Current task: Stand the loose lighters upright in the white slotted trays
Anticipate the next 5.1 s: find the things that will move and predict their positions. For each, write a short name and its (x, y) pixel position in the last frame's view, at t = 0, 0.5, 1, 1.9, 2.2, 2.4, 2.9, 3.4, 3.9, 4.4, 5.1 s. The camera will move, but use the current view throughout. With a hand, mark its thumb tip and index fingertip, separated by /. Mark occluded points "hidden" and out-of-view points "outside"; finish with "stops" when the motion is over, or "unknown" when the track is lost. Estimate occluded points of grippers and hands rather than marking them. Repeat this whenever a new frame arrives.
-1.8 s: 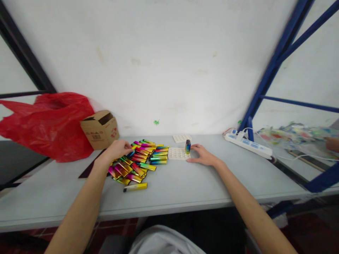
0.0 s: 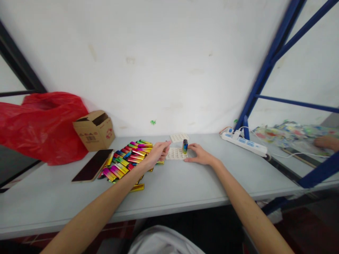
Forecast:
silver and gold lighter: (165, 150) (163, 148) (164, 146) (185, 147) stops
magenta and gold lighter: hidden hidden hidden hidden hidden hidden hidden hidden (140, 144) (147, 138) (158, 146)
left hand: (173, 142)/(165, 151) (169, 145)/(163, 152) (173, 144)/(167, 147) (187, 145)/(187, 144) (187, 148)/(188, 146) (187, 149)/(187, 147) (158, 142)/(159, 141) (143, 146)/(145, 148) (146, 144)/(142, 146) (150, 132)/(150, 134) (167, 144)/(160, 152)

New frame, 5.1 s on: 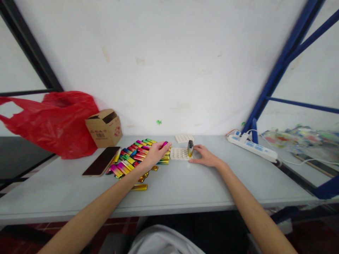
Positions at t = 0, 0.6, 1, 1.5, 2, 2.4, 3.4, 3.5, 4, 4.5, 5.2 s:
magenta and gold lighter: (164, 145) (161, 146) (161, 146) (160, 146) (163, 146) (172, 149) (191, 153) stops
left hand: (173, 144)/(166, 151) (167, 146)/(162, 152) (165, 146)/(161, 152) (165, 147)/(162, 152) (172, 145)/(166, 145) (176, 145)/(176, 148) (191, 153)/(194, 153) (192, 153)/(195, 153) (194, 153)/(199, 152) (187, 151)/(189, 141) (142, 142)/(138, 140)

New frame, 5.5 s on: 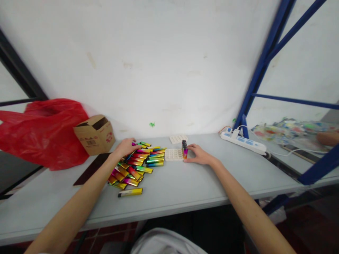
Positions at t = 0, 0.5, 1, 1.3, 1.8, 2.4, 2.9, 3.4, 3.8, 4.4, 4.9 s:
magenta and gold lighter: (135, 144) (137, 135) (164, 150) (164, 152) (163, 153) (165, 151) (175, 147) (179, 146) stops
green and gold lighter: hidden (141, 146) (141, 146) (141, 146) (141, 146) (141, 146) (141, 146) (141, 146) (141, 146) (142, 144) (150, 138)
left hand: (141, 145)/(136, 143) (140, 133)/(136, 130) (166, 141)/(168, 149) (166, 147)/(164, 156) (169, 149)/(162, 156) (173, 150)/(168, 156) (179, 142)/(176, 144) (182, 145)/(182, 143) (168, 143)/(169, 139) (147, 145)/(142, 140) (156, 134)/(151, 127)

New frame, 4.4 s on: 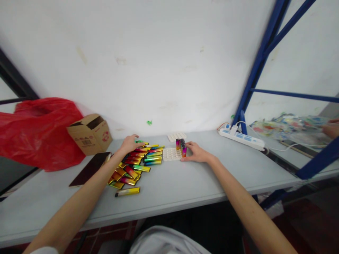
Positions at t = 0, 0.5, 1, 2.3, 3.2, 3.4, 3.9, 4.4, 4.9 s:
green and gold lighter: (139, 143) (146, 137) (161, 150) (158, 149) (177, 145) stops
left hand: (144, 143)/(139, 139) (152, 132)/(148, 125) (171, 147)/(171, 142) (161, 141)/(160, 151) (177, 144)/(178, 143) (179, 146)/(177, 143) (150, 139)/(152, 139) (150, 147)/(150, 147) (152, 134)/(150, 134)

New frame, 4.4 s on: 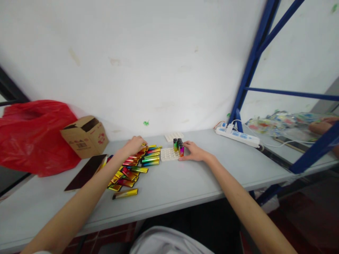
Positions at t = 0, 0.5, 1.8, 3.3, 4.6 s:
silver and gold lighter: (143, 145) (146, 140) (159, 149) (176, 147) (176, 147)
left hand: (148, 148)/(148, 147) (150, 134)/(147, 134) (160, 143)/(160, 151) (156, 143)/(159, 141) (165, 139)/(165, 144)

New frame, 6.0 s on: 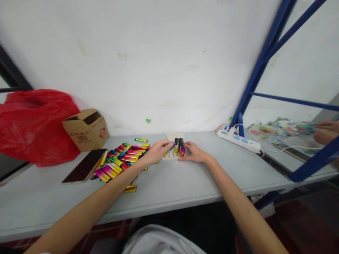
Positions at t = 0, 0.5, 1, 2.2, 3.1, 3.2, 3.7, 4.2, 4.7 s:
green and gold lighter: (141, 140) (141, 140) (141, 140) (159, 139) (164, 148) (164, 149) (175, 150) (176, 151) (178, 151)
left hand: (175, 145)/(173, 149) (178, 148)/(180, 148) (175, 141)/(176, 132) (163, 130)/(163, 131) (167, 142)/(165, 151) (167, 140)/(167, 149) (177, 149)/(177, 147) (180, 152)/(182, 151) (164, 143)/(165, 139)

